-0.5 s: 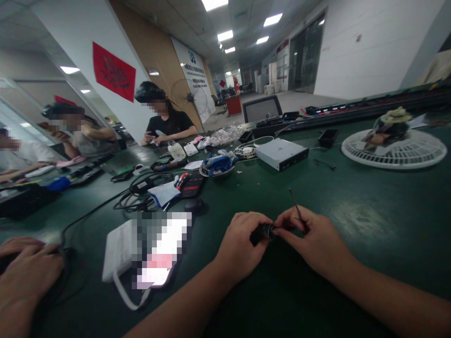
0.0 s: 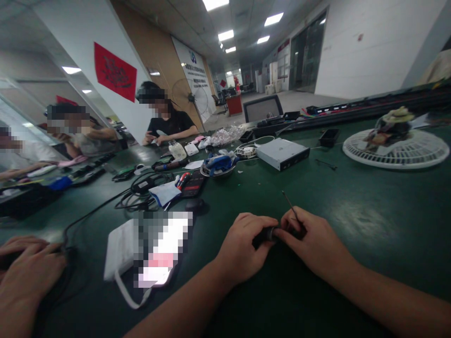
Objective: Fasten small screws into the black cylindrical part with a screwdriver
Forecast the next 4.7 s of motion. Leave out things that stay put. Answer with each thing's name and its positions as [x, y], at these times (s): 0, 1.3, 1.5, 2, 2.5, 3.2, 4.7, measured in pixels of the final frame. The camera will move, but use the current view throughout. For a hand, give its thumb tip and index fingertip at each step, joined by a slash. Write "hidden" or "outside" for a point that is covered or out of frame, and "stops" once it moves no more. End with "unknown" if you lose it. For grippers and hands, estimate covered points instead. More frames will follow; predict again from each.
black cylindrical part: [263, 236] [250, 225] [250, 226] [251, 226] [251, 226] [253, 227] [262, 226]
small screwdriver: [296, 216] [285, 229] [284, 236] [285, 229] [283, 239] [283, 235] [301, 215]
left hand: [271, 241]/[281, 228] [248, 230]/[255, 219] [247, 233]/[256, 221] [248, 232]/[257, 222] [247, 232]/[255, 223] [249, 233]/[258, 223] [265, 233]/[269, 220]
right hand: [280, 230]/[297, 234] [283, 232]/[273, 230] [281, 237]/[270, 235] [283, 233]/[273, 230] [283, 241]/[273, 239] [282, 239]/[271, 233] [285, 222]/[308, 232]

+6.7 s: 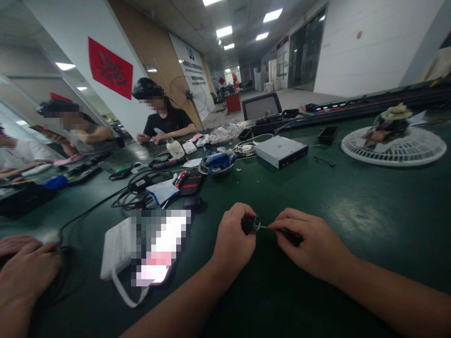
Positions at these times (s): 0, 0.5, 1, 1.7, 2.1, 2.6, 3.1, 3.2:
black cylindrical part: [251, 224] [251, 223] [248, 218] [261, 225] [262, 230] [259, 226] [249, 223] [252, 225]
small screwdriver: [283, 232] [281, 226] [273, 264] [287, 216] [288, 217] [283, 218] [279, 236] [283, 231]
small round cap: hidden [260, 257] [265, 242] [272, 224] [272, 230] [266, 225] [254, 223] [257, 225]
left hand: [248, 228]/[254, 219] [249, 227]/[256, 217] [247, 222]/[254, 211] [263, 230]/[269, 218] [266, 233]/[274, 224] [260, 229]/[266, 219] [247, 228]/[253, 219] [250, 229]/[257, 221]
right hand: [280, 233]/[267, 230] [281, 231]/[273, 228] [272, 267]/[260, 264] [276, 227]/[273, 219] [275, 227]/[278, 224] [278, 222]/[273, 212] [277, 237]/[262, 233] [278, 233]/[263, 228]

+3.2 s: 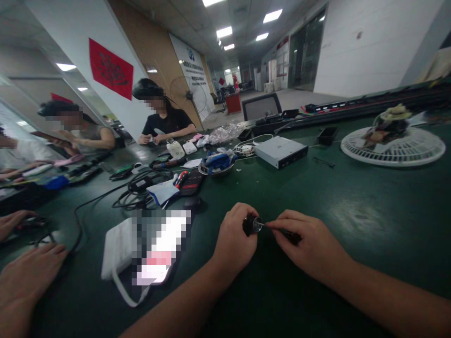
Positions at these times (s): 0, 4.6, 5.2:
black cylindrical part: [252, 225] [243, 214] [243, 214]
small screwdriver: [283, 231] [301, 224] [301, 224]
small round cap: [257, 225] [260, 208] [260, 208]

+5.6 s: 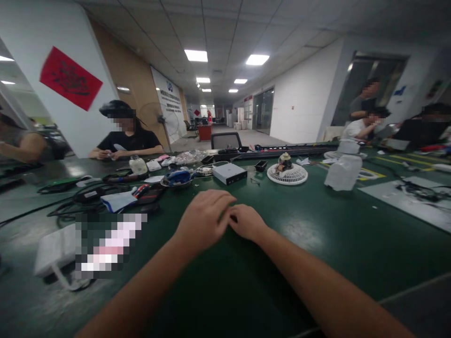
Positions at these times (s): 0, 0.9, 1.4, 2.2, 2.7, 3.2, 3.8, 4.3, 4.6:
black cylindrical part: [196, 215] [204, 215] [210, 218] [216, 220] [215, 227] [211, 220] [214, 224] stops
small screwdriver: [226, 209] [232, 205] [226, 213] [226, 226] [225, 230] [229, 219] stops
left hand: [229, 217]/[235, 206] [208, 217]/[211, 216] [214, 221]/[215, 220] [219, 224]/[220, 226] [215, 236]/[219, 229] [214, 228]/[213, 218] [217, 230]/[220, 220] [219, 231]/[224, 221] [221, 232]/[226, 222]
right hand: [229, 221]/[227, 220] [236, 206]/[233, 205] [227, 214]/[224, 213] [224, 229]/[217, 220] [228, 228]/[217, 219] [228, 220]/[224, 215] [228, 231]/[229, 222] [224, 223]/[222, 221] [225, 224]/[229, 219]

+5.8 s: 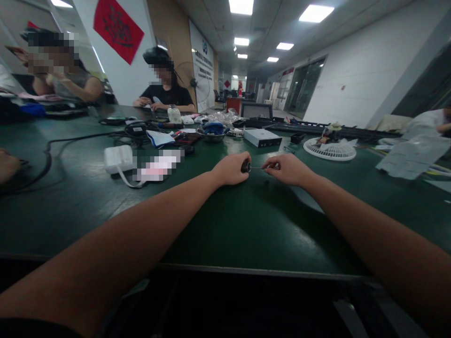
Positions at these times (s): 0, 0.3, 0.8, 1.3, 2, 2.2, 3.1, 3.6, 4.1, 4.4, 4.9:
small screwdriver: [268, 167] [269, 166] [270, 165] [270, 167] [269, 160] [270, 159] [273, 158] [270, 157] [268, 165] stops
left hand: [246, 173]/[250, 164] [246, 173]/[250, 165] [247, 173]/[251, 165] [247, 172]/[249, 164] [246, 170]/[243, 164] [246, 170]/[244, 164] [257, 180]/[260, 171] [256, 178]/[260, 170] [250, 173]/[249, 165] [244, 170]/[243, 161] [247, 172]/[248, 163]
right hand: [267, 171]/[263, 170] [267, 169]/[262, 169] [267, 169]/[263, 168] [263, 170]/[275, 174] [264, 173]/[272, 169] [263, 173]/[272, 169] [263, 171]/[272, 168] [260, 171]/[271, 169] [263, 168]/[266, 167] [263, 170]/[262, 170] [260, 170]/[258, 170]

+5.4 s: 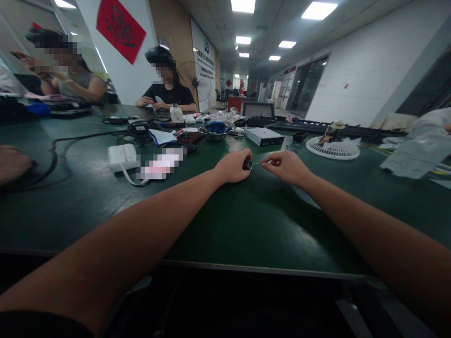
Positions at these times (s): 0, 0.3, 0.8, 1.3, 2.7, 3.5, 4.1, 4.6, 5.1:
small screwdriver: [271, 162] [269, 165] [271, 163] [270, 165] [271, 165] [270, 169] [266, 166] [258, 173] [268, 163]
right hand: [263, 165]/[262, 166] [263, 168]/[261, 168] [265, 167]/[263, 167] [263, 168]/[262, 170] [263, 166]/[266, 171] [262, 170]/[265, 175] [261, 169]/[271, 176] [252, 177]/[251, 176] [261, 168]/[261, 164]

